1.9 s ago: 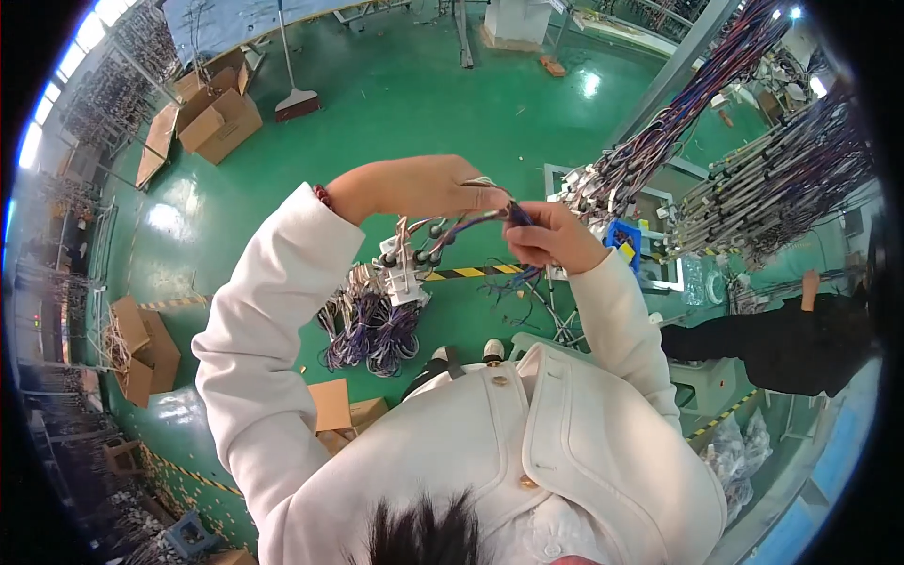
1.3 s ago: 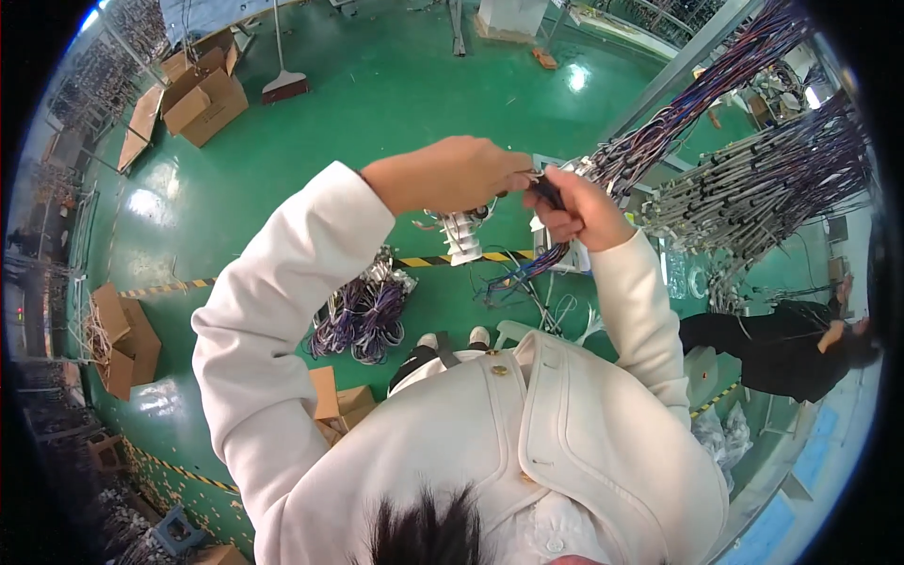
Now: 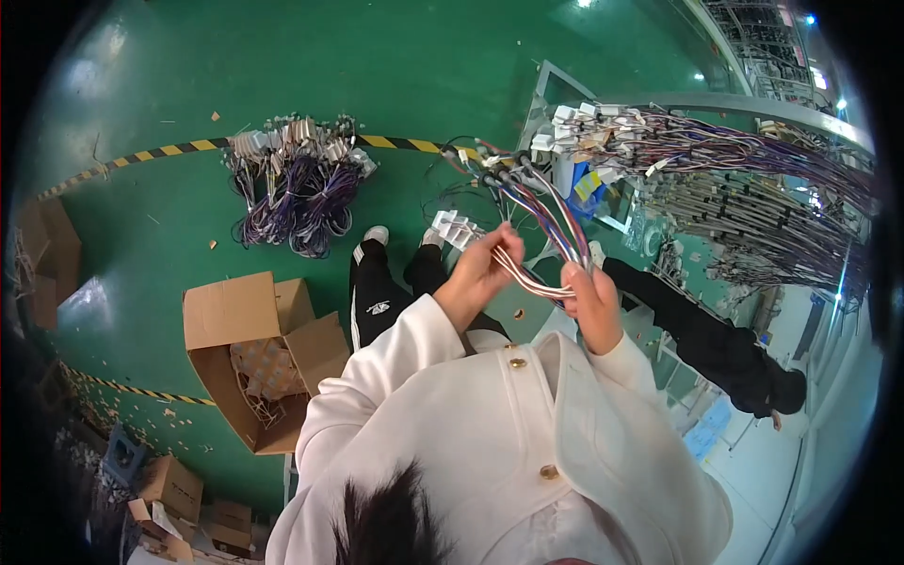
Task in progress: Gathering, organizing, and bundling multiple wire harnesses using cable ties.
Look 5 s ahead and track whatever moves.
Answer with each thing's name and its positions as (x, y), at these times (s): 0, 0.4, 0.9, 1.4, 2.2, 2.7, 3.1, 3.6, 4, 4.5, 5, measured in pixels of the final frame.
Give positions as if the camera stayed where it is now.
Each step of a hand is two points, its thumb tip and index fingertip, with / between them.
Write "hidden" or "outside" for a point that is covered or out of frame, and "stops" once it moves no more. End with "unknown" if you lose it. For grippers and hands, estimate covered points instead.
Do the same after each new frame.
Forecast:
bunch of multicolored wire harnesses: (544, 219) (523, 223) (478, 223) (389, 168) (534, 199) (514, 235) (597, 205) (565, 227) (470, 234) (448, 214) (485, 287)
left hand: (496, 226)/(507, 228) (491, 223)/(532, 239) (486, 204)/(496, 211) (302, 27)/(309, 47) unknown
right hand: (576, 267)/(568, 289) (548, 276)/(546, 283) (500, 284)/(507, 289) (549, 286)/(550, 275) (668, 276)/(661, 282) (677, 237)/(671, 257) (635, 210)/(625, 233) (585, 231)/(574, 224) (494, 205)/(481, 211) (544, 211)/(538, 209) (608, 231)/(608, 218)

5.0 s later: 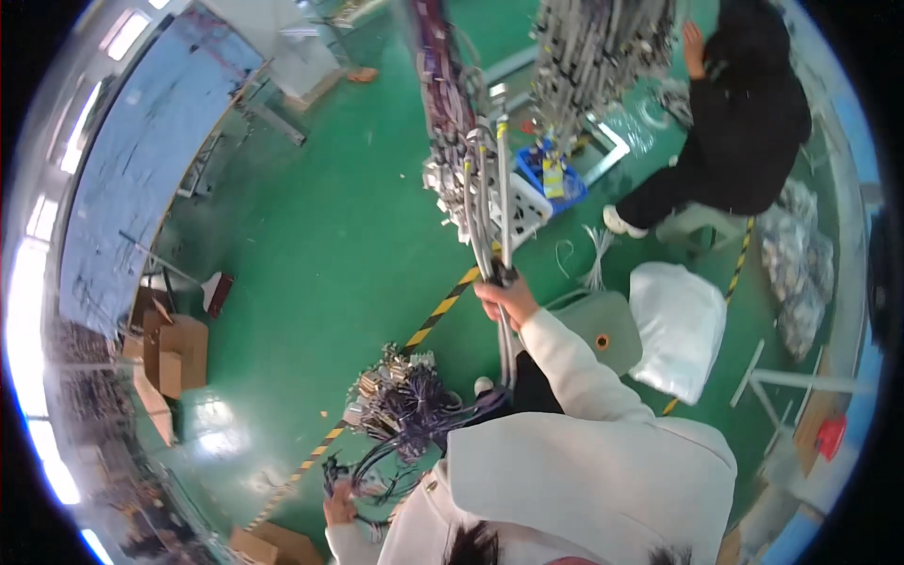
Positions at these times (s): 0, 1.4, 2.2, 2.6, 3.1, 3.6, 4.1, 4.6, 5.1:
bunch of multicolored wire harnesses: (473, 407) (406, 350) (419, 353) (392, 367) (387, 381) (390, 384) (386, 354) (385, 372) (378, 385)
left hand: (340, 484)/(346, 485) (403, 384)/(389, 338) (449, 359)/(451, 356) (446, 368)/(439, 359) (442, 383)/(436, 364) (427, 394)/(431, 380) (406, 365)/(411, 363) (405, 370)/(411, 364) (379, 374)/(394, 378)
right hand: (481, 293)/(486, 272) (512, 406)/(501, 368) (410, 357)/(410, 337) (357, 353)/(367, 349) (334, 350)/(343, 343) (384, 385)/(379, 358) (452, 392)/(431, 347) (444, 397)/(439, 370) (429, 407)/(428, 382)

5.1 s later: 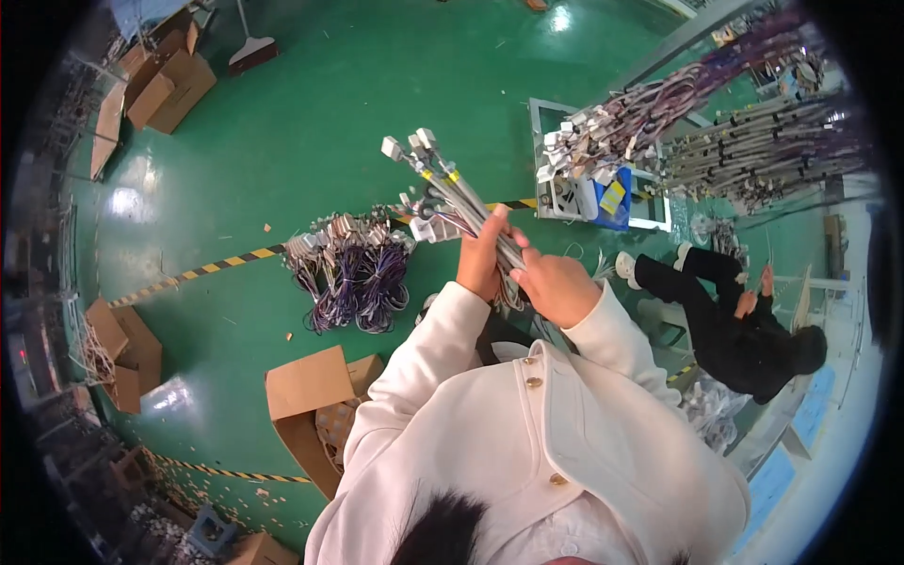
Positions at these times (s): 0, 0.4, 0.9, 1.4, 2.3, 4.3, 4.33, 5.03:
bunch of multicolored wire harnesses: (477, 219) (482, 222) (490, 181) (448, 188) (487, 235) (578, 164) (574, 163) (513, 101)
left hand: (499, 209)/(504, 224) (461, 163)/(463, 188) (452, 107)/(459, 138) (472, 164)/(487, 183) (493, 265)/(485, 218) (586, 216)/(572, 201) (583, 208)/(574, 198) (571, 132)/(561, 138)
right hand: (516, 275)/(525, 252) (526, 288)/(519, 210) (545, 281)/(496, 177) (501, 249)/(492, 234) (510, 243)/(510, 239) (637, 88)/(629, 106) (631, 79)/(622, 100) (550, 219)/(553, 190)

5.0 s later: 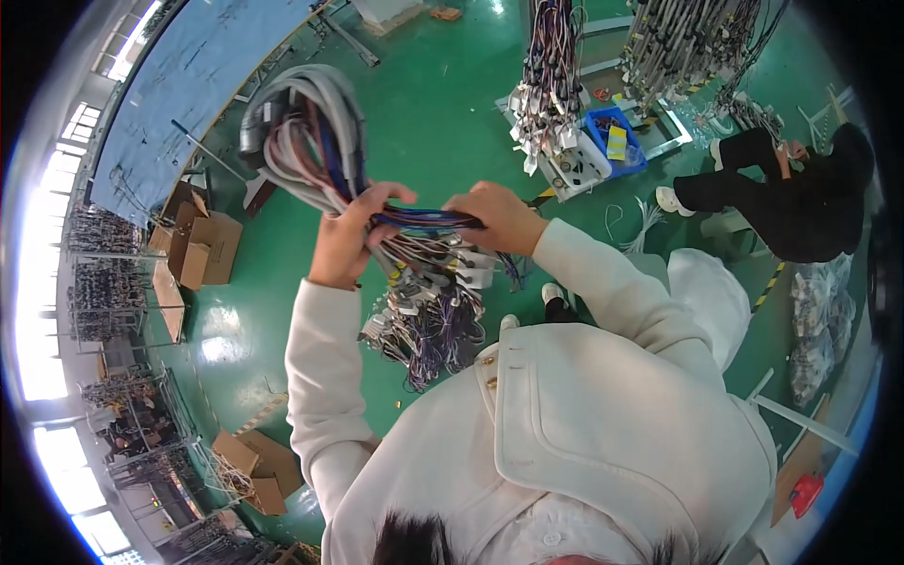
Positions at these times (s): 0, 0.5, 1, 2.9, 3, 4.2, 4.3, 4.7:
bunch of multicolored wire harnesses: (346, 191) (344, 194) (312, 206) (429, 181) (430, 182) (498, 225) (504, 226) (512, 236)
left hand: (375, 189)/(378, 196) (371, 183)/(372, 191) (329, 190)/(330, 208) (456, 191)/(449, 184) (456, 192)/(449, 184) (503, 218)/(505, 227) (505, 221)/(509, 229) (526, 245)/(523, 255)
right hand: (459, 236)/(445, 214) (479, 235)/(471, 225) (545, 233)/(547, 230) (433, 263)/(446, 212) (435, 260)/(448, 214) (594, 203)/(593, 205) (625, 210)/(625, 213) (642, 234)/(644, 236)

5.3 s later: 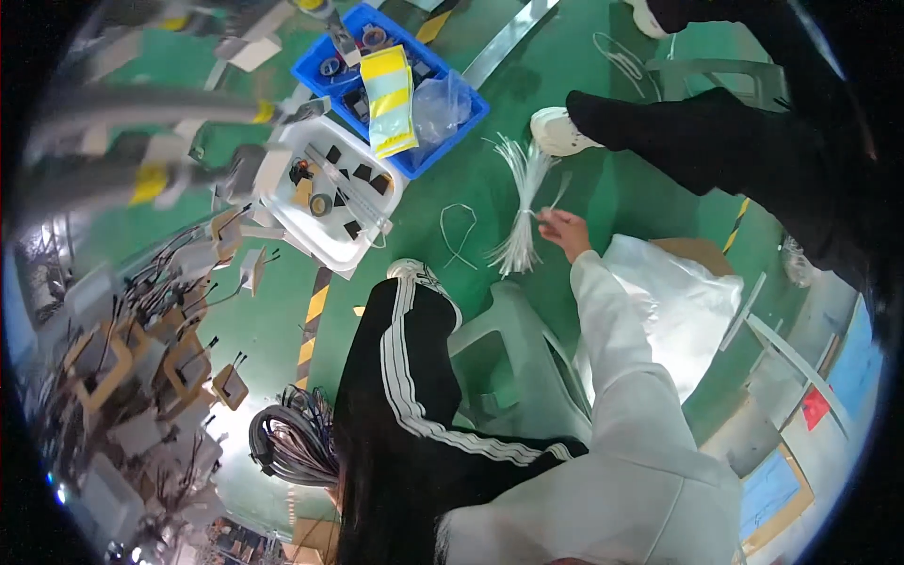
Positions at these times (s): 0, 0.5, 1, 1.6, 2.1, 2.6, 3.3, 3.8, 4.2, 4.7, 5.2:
bunch of multicolored wire harnesses: (299, 445) (328, 503) (348, 545) (436, 518) (449, 503) (468, 499) (432, 517) (420, 523) (422, 533) (429, 525) (438, 524)
white cable tie: (559, 195) (512, 224) (496, 353) (465, 513) (392, 511) (477, 517) (372, 524) (393, 523) (395, 531) (433, 526) (450, 525)
left hand: (335, 459)/(334, 462) (340, 494)/(347, 501) outside/(397, 556) (467, 528)/(448, 510) (472, 513)/(449, 499) (481, 500)/(460, 498) (459, 508)/(404, 527) (397, 521)/(388, 516) (445, 522)/(430, 529) (454, 525)/(452, 531) (437, 521)/(442, 524)
right hand: (549, 210)/(542, 209) (529, 252)/(524, 253) (383, 532)/(378, 530) (490, 515)/(488, 506) (489, 511)/(479, 505) (509, 517)/(497, 523) (450, 542)/(440, 537) (428, 528)/(423, 523) (437, 546)/(424, 541) (433, 521)/(409, 528) (467, 525)/(462, 525)

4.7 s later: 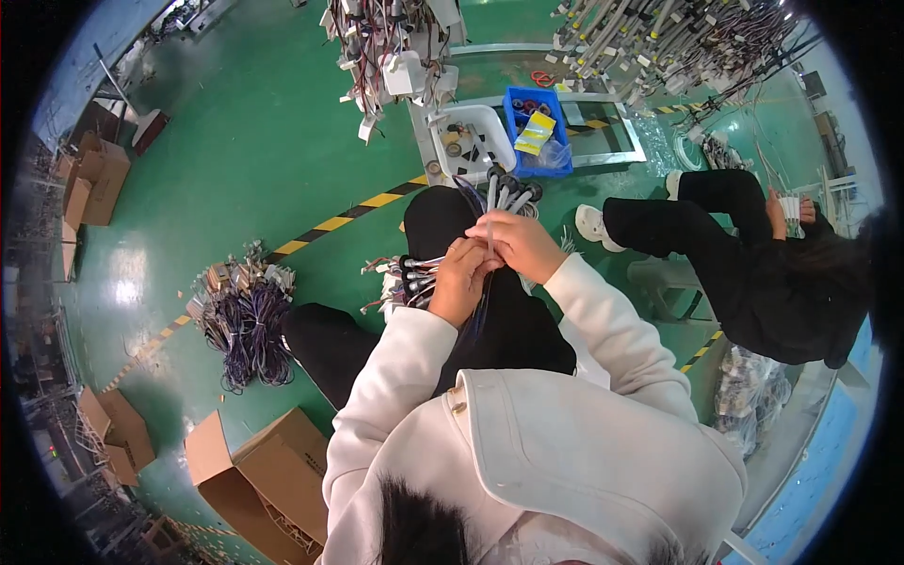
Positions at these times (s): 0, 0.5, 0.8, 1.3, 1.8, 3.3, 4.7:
bunch of multicolored wire harnesses: (487, 240) (482, 256) (479, 263) (476, 266) (480, 260) (474, 268) (468, 277)
white cable tie: (489, 243) (490, 262) (484, 273) (485, 269) (485, 265) (478, 265) (490, 271)
left hand: (494, 262)/(493, 261) (483, 253)/(490, 252) (482, 268)/(486, 270) (477, 286)/(486, 281) (471, 279)/(486, 271) (470, 256)/(462, 276) (474, 269)/(481, 264)
right hand: (490, 241)/(473, 232) (504, 267)/(503, 263) (493, 287)/(496, 279) (497, 278)/(490, 263) (489, 275)/(481, 263) (490, 281)/(495, 276) (515, 282)/(515, 276)

